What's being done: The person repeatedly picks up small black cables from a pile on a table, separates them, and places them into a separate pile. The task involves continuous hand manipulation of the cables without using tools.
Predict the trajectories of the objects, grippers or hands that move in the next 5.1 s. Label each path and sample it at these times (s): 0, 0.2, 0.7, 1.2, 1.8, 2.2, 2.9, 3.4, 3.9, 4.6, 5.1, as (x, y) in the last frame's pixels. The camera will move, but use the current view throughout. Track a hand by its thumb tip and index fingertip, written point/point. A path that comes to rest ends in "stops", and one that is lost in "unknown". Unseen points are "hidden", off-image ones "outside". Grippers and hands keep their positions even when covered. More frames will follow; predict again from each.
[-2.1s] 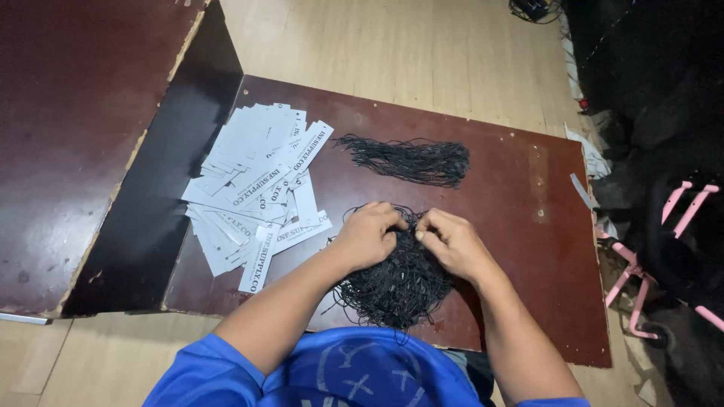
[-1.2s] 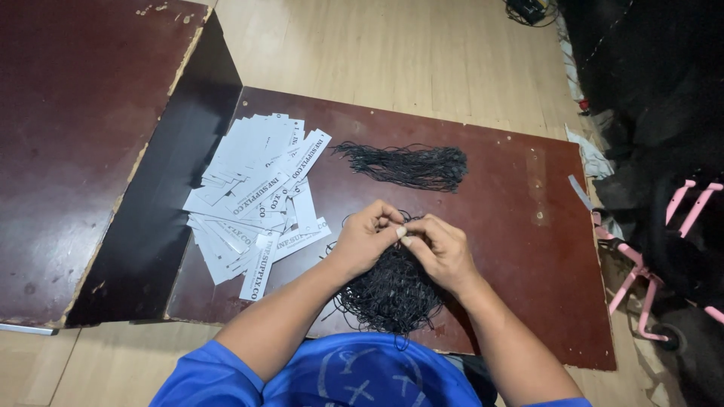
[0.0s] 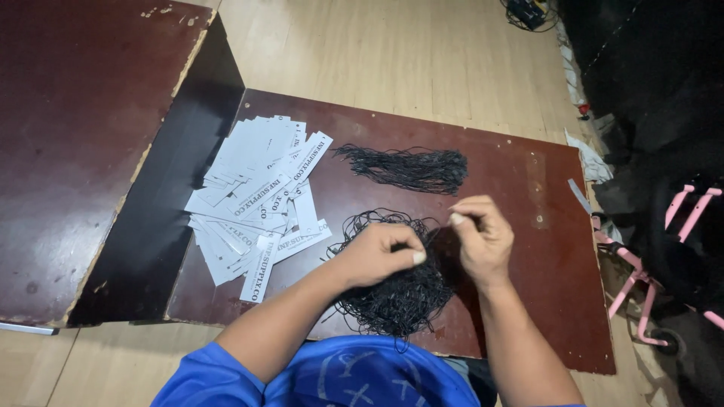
thin black cable: (433, 233) (438, 227) (438, 230) (434, 223) (431, 216) (430, 212) (438, 213) (435, 219) (428, 197) (402, 200) (401, 199)
left hand: (422, 259)/(426, 256) (409, 249)/(414, 253) (419, 261)/(422, 261) (414, 248)/(412, 248) (402, 229)/(402, 231) (400, 223)/(401, 227) (388, 245)/(390, 219) (402, 236)/(400, 231) (392, 203)/(397, 202) (344, 185)/(348, 177) (347, 194)/(343, 198)
right hand: (455, 212)/(455, 209) (480, 201)/(480, 201) (475, 200)/(475, 201) (470, 200)/(470, 201) (470, 203)/(469, 202) (472, 202)/(471, 201) (491, 200)/(491, 200) (479, 201)/(479, 203) (470, 201)/(471, 202) (465, 206)/(462, 201) (459, 218)/(450, 215)

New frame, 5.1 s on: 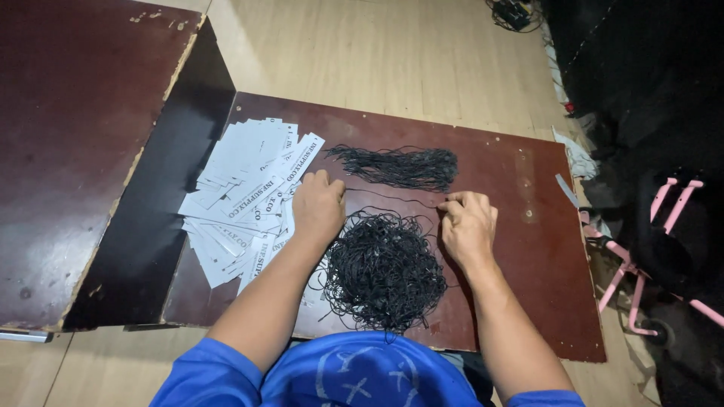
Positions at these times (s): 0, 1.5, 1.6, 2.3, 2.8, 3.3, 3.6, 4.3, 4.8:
thin black cable: hidden hidden hidden hidden hidden hidden (396, 218) (415, 221) (418, 207)
left hand: (339, 194)/(335, 199) (344, 201)/(343, 202) (344, 201)/(343, 201) (348, 200)/(346, 182) (352, 199)/(348, 178) (385, 227)/(377, 223) (381, 221)/(375, 217) (397, 232)/(393, 232) (382, 222)/(381, 224)
right hand: (450, 215)/(441, 212) (456, 214)/(447, 208) (455, 214)/(446, 208) (451, 213)/(447, 204) (450, 212)/(447, 201) (397, 230)/(396, 224) (414, 218)/(413, 219) (448, 210)/(441, 206) (471, 199)/(468, 193)

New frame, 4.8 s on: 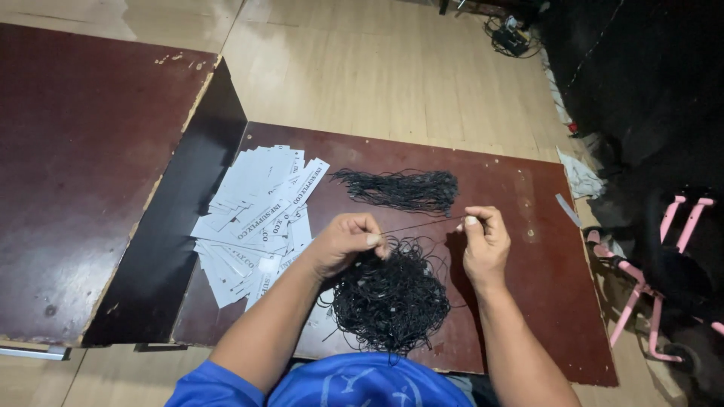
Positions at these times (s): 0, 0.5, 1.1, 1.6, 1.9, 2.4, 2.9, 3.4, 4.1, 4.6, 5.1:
thin black cable: (419, 225) (393, 237) (422, 227) (403, 210) (397, 218) (398, 222) (398, 221) (398, 210) (398, 208) hidden hidden
left hand: (383, 240)/(383, 242) (379, 231)/(378, 228) (372, 236)/(367, 241) (357, 211)/(352, 213) (347, 214)/(338, 216) (340, 213)/(335, 214) (347, 214)/(350, 214) (349, 218)/(349, 205) (351, 216)/(345, 194) (382, 243)/(377, 232) (413, 257)/(418, 216)
right hand: (471, 218)/(468, 211) (417, 242)/(414, 242) (489, 210)/(489, 205) (459, 222)/(455, 215) (449, 232)/(445, 227) (456, 228)/(451, 221) (458, 232)/(449, 225) (453, 233)/(448, 224) (451, 230)/(449, 214) (409, 255)/(411, 252) (415, 241)/(414, 238)

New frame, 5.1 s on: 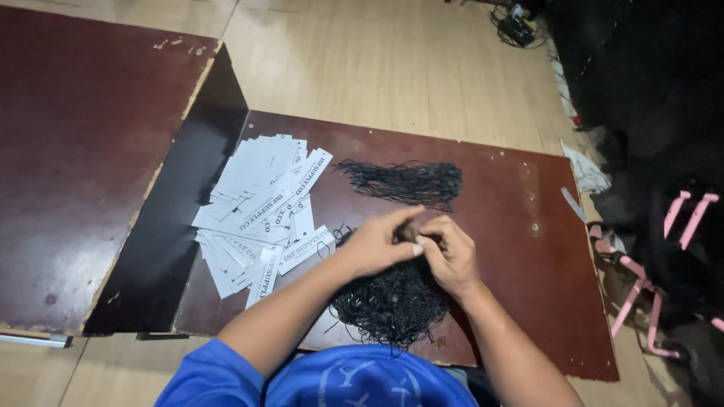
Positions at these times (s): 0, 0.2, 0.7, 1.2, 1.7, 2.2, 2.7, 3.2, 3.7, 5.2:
thin black cable: (411, 237) (421, 238) (423, 211) (402, 216) (404, 214) (404, 208) (405, 205) (403, 204) hidden hidden
left hand: (418, 251)/(424, 209) (415, 254)/(416, 253) (373, 215)/(373, 217) (358, 211)/(352, 209) (351, 215)/(351, 216) (354, 213)/(356, 201) (360, 213)/(356, 196) (359, 215)/(354, 196) (358, 211)/(356, 197) (411, 264)/(418, 261)
right hand: (420, 235)/(420, 232) (435, 229)/(430, 224) (481, 207)/(483, 206) (449, 228)/(451, 222) (466, 230)/(456, 225) (460, 229)/(451, 222) (460, 230)/(453, 219) (459, 228)/(454, 216) (454, 229)/(447, 218) (435, 239)/(433, 233)

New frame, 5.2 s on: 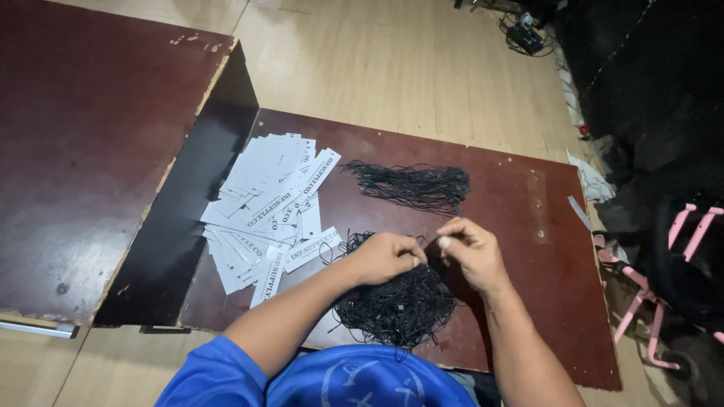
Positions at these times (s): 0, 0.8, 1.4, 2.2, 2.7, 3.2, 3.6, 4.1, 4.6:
thin black cable: (429, 243) (440, 227) (409, 219) (405, 219) (403, 221) (406, 213) stops
left hand: (417, 265)/(424, 263) (410, 247)/(412, 251) (367, 214)/(359, 213) (359, 219)/(355, 224) (350, 216)/(352, 213) (354, 218)/(360, 210) (359, 216)/(361, 200) (360, 214)/(362, 195) (358, 212)/(359, 190)
right hand: (442, 241)/(440, 235) (475, 217)/(475, 212) (455, 231)/(455, 227) (454, 238)/(447, 232) (453, 239)/(447, 231) (458, 235)/(452, 227) (458, 236)/(454, 222) (458, 236)/(457, 216) (429, 257)/(437, 253)

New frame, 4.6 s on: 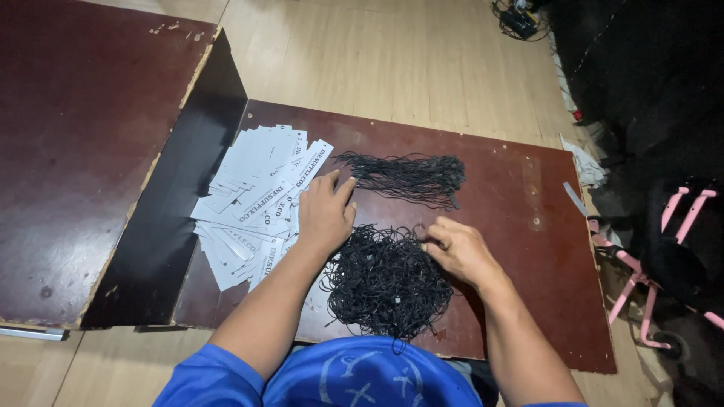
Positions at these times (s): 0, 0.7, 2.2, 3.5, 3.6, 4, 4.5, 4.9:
thin black cable: hidden (414, 231) (409, 214) (403, 222) (400, 225) (399, 225) (403, 213) (402, 211)
left hand: (351, 204)/(352, 182) (371, 209)/(375, 197) (371, 214)/(379, 218) (364, 204)/(364, 208) (370, 211)/(367, 215) (380, 219)/(382, 225) (357, 206)/(351, 206) (356, 207)/(350, 207)
right hand: (425, 248)/(432, 244) (425, 248)/(422, 239) (443, 218)/(440, 213) (446, 218)/(444, 215) (435, 225)/(435, 225) (431, 234)/(429, 236) (452, 224)/(455, 219) (452, 225)/(448, 213)

